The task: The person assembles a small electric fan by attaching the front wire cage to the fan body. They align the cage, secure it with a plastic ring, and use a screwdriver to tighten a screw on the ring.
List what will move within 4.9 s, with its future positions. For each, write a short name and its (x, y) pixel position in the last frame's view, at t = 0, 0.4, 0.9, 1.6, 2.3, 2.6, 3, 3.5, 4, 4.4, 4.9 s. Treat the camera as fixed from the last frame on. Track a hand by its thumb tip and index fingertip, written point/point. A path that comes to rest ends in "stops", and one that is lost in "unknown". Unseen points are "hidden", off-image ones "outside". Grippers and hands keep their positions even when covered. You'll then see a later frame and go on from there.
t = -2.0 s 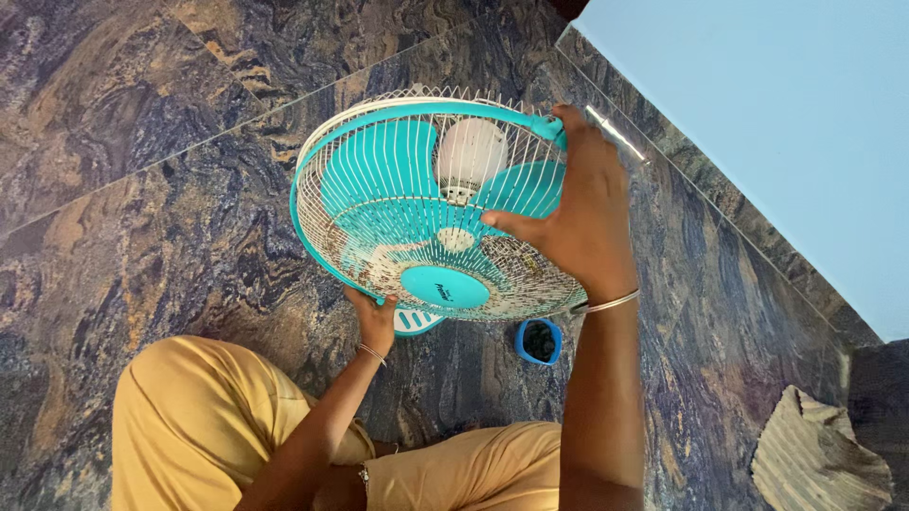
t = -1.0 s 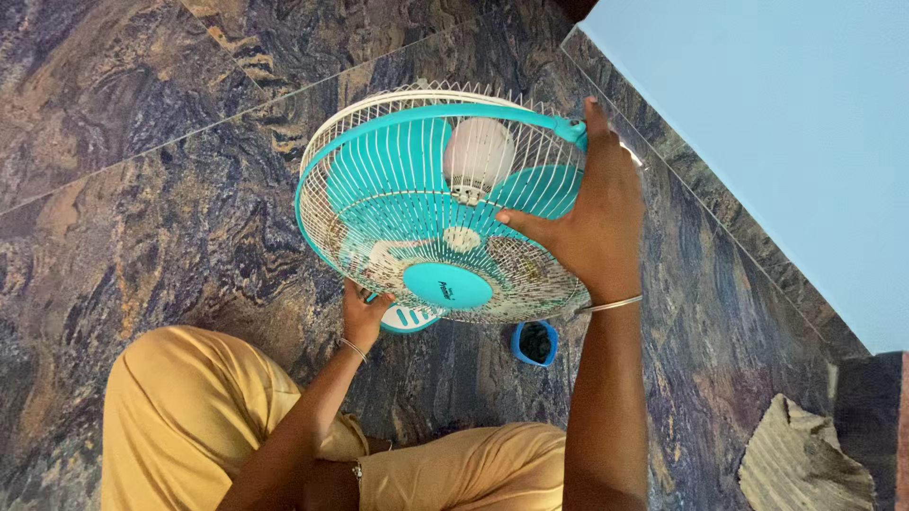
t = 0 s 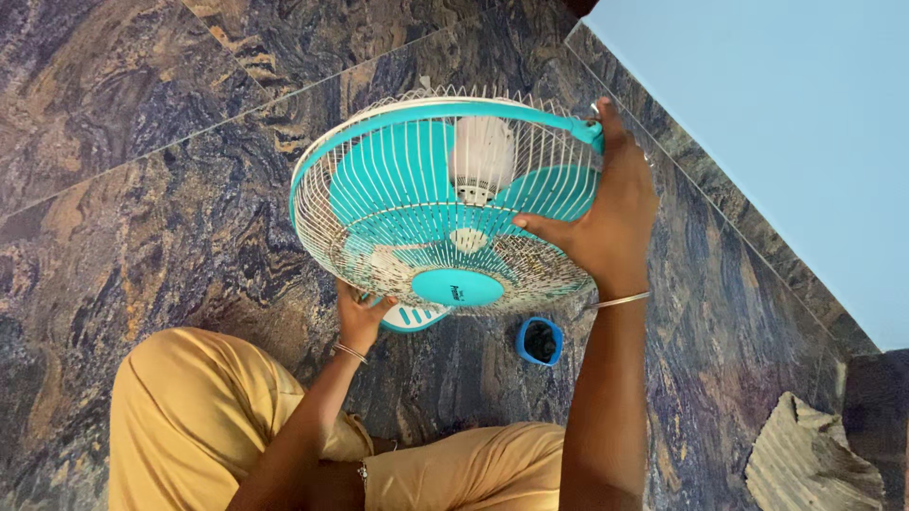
teal plastic ring: (480, 108) (476, 92) (478, 90) (480, 78) (470, 74) (472, 78) (466, 72) (471, 79) stops
right hand: (505, 226)/(604, 103) (492, 212)/(594, 96) (497, 210)/(609, 97) (514, 184)/(568, 94) (500, 185)/(550, 95) (556, 147)/(557, 95) (559, 130)/(546, 99) (564, 140)/(555, 106) (579, 128)/(562, 104) (566, 132)/(563, 111) (516, 214)/(558, 115)

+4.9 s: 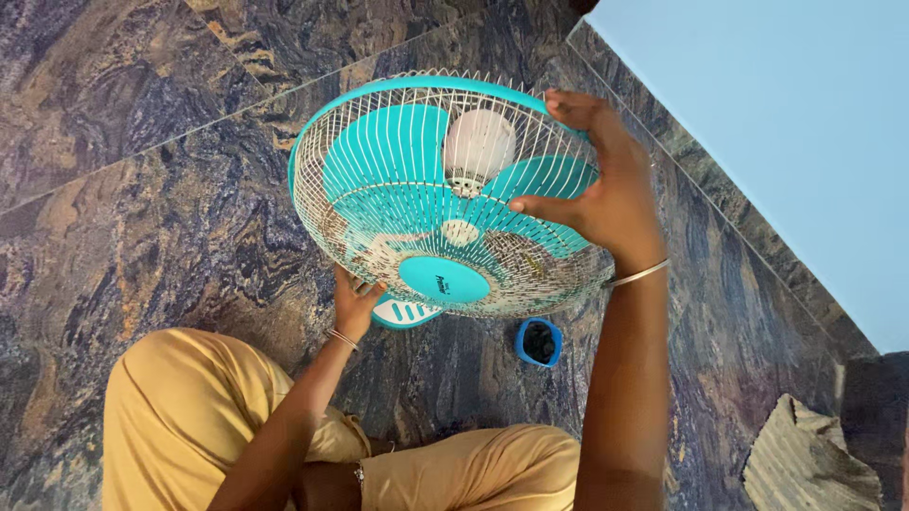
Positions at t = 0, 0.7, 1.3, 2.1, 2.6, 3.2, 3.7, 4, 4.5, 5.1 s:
left hand: (385, 284)/(349, 250) (384, 292)/(348, 254) (392, 296)/(343, 253) (401, 294)/(343, 279) (404, 290)/(350, 259) (402, 289)/(344, 263) stops
right hand: (510, 210)/(550, 112) (509, 234)/(553, 112) (500, 230)/(545, 109) (497, 213)/(530, 97) (501, 213)/(538, 102) (526, 173)/(553, 95) (585, 135)/(586, 96) (598, 139)/(581, 104) (563, 125)/(572, 100) (570, 92)/(579, 104)

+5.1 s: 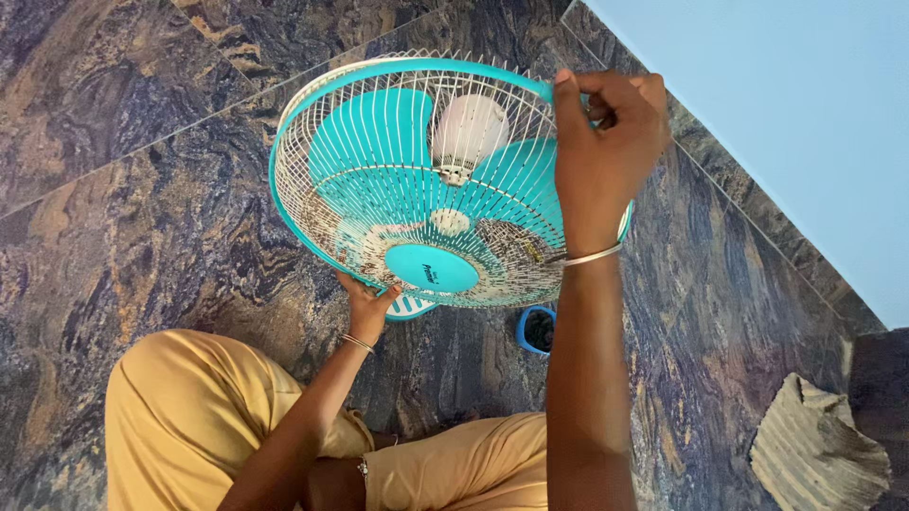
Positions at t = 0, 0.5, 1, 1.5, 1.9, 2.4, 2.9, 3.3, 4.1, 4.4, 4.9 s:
teal plastic ring: (457, 65) (458, 62) (457, 61) (462, 305) (462, 313) stops
right hand: (562, 73)/(572, 87) (560, 78)/(579, 90) (558, 111)/(565, 86) (551, 151)/(579, 94) (529, 175)/(573, 94) (490, 227)/(581, 78) (492, 224)/(580, 81) (495, 215)/(583, 89) (503, 231)/(585, 104) (520, 204)/(585, 115) (486, 222)/(584, 106)

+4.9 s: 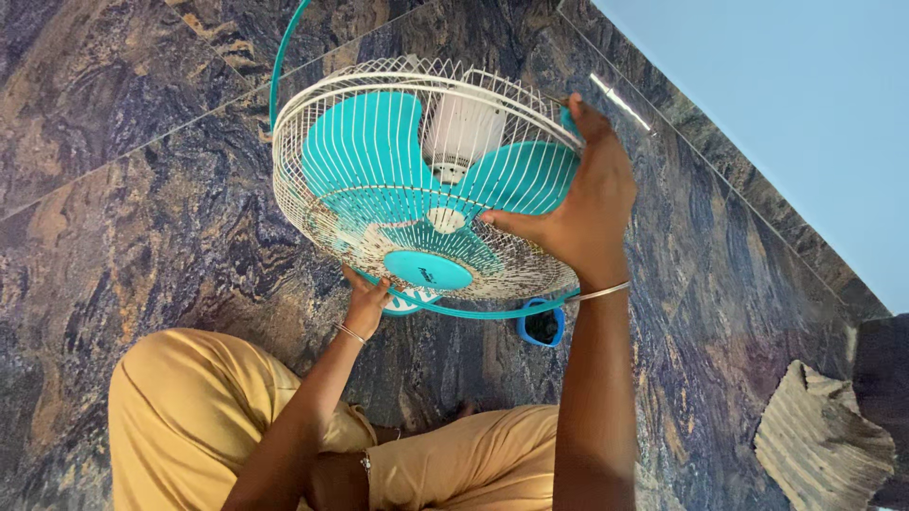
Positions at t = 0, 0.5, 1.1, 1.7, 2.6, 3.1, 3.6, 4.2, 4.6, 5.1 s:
white front wire cage: (430, 203) (432, 201) (420, 198) (427, 216) (412, 269) (394, 280) (373, 287) (370, 279) (381, 271) (380, 277)
teal plastic ring: (457, 312) (459, 317) (459, 323) (467, 323) (556, 255) (291, 274) (285, 272) (278, 269) (274, 254) (275, 259)
left hand: (385, 279)/(342, 267) (378, 277)/(344, 262) (356, 266)/(369, 257) (314, 260)/(356, 241) (302, 293)/(329, 277) (284, 298)/(321, 280) (293, 295)/(328, 282) stops
right hand: (479, 221)/(576, 99) (487, 227)/(578, 104) (463, 216)/(570, 110) (548, 193)/(613, 147) (564, 256)/(572, 232) (532, 279)/(527, 239) (522, 276)/(534, 294) (513, 251)/(518, 283) (538, 246)/(555, 290) (545, 278)/(547, 290)

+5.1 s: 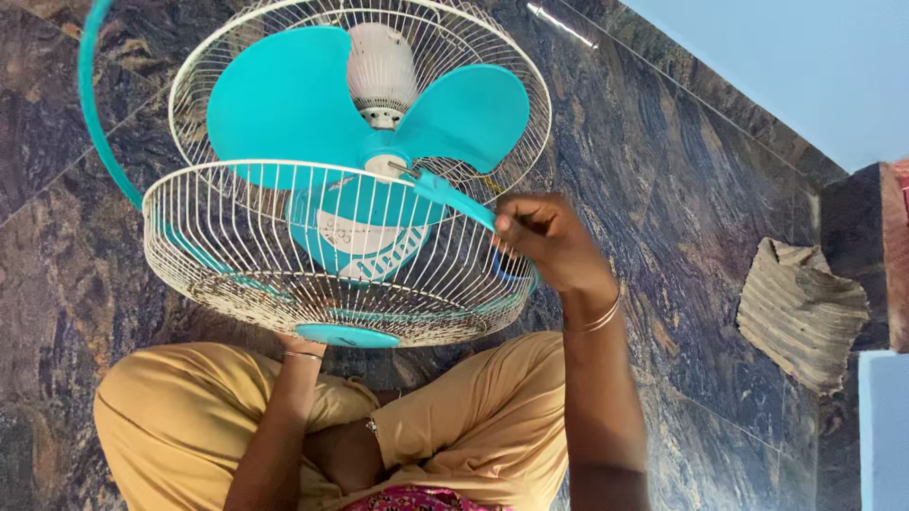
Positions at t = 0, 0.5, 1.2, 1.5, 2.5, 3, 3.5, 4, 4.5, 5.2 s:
white front wire cage: (338, 257) (354, 249) (392, 236) (387, 199) (422, 180) (392, 121) (364, 112) (363, 116) (363, 136) (404, 268)
teal plastic ring: (220, 265) (236, 269) (409, 286) (231, 151) (320, 281) (391, 264) (383, 274) (391, 276) (395, 277) (480, 206)
left hand: (268, 292)/(297, 271) (258, 290)/(289, 266) (185, 229)/(231, 197) (165, 175)/(191, 178) (130, 144)/(142, 160) (252, 185)/(159, 139) (265, 223)/(147, 110) (279, 231)/(143, 126) (287, 232)/(154, 144) (408, 234)/(379, 218)
right hand: (494, 224)/(498, 236) (527, 208)/(529, 245) (569, 194)/(561, 221) (588, 156)/(582, 194) (620, 141)/(612, 179) (608, 50)/(592, 92) (572, 30)/(564, 77) (574, 36)/(555, 75) (567, 68)/(557, 106) (512, 232)/(509, 244)

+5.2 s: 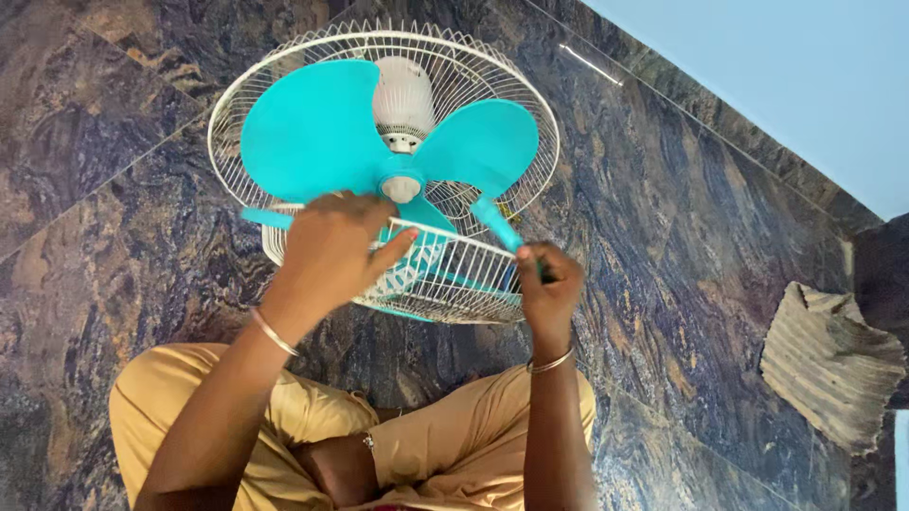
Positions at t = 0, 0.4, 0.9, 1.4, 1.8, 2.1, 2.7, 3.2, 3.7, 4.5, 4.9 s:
white front wire cage: (412, 273) (419, 285) (423, 297) (420, 307) (416, 306) (411, 302) (396, 302) (387, 300) (395, 286) stops
teal plastic ring: (490, 220) (463, 262) (463, 272) (458, 297) (453, 296) (443, 287) (404, 269) (396, 253) (412, 234) (426, 227) (427, 235)
left hand: (417, 239)/(392, 223) (418, 222)/(421, 235) (457, 292)/(456, 254) (449, 298)/(444, 285) (450, 308)/(437, 288) (436, 286)/(420, 273) (382, 257)/(369, 249) (385, 240)/(374, 241) (398, 220)/(383, 219) (409, 215)/(399, 217) (412, 225)/(402, 231)
right hand: (521, 249)/(518, 261) (500, 288)/(503, 281) (500, 294)/(495, 290) (496, 308)/(496, 306) (494, 306)/(498, 307) (523, 296)/(516, 294) (527, 311)/(526, 295) (532, 303)/(526, 294) (542, 283)/(525, 284) (461, 255)/(481, 237) (485, 230)/(492, 253)

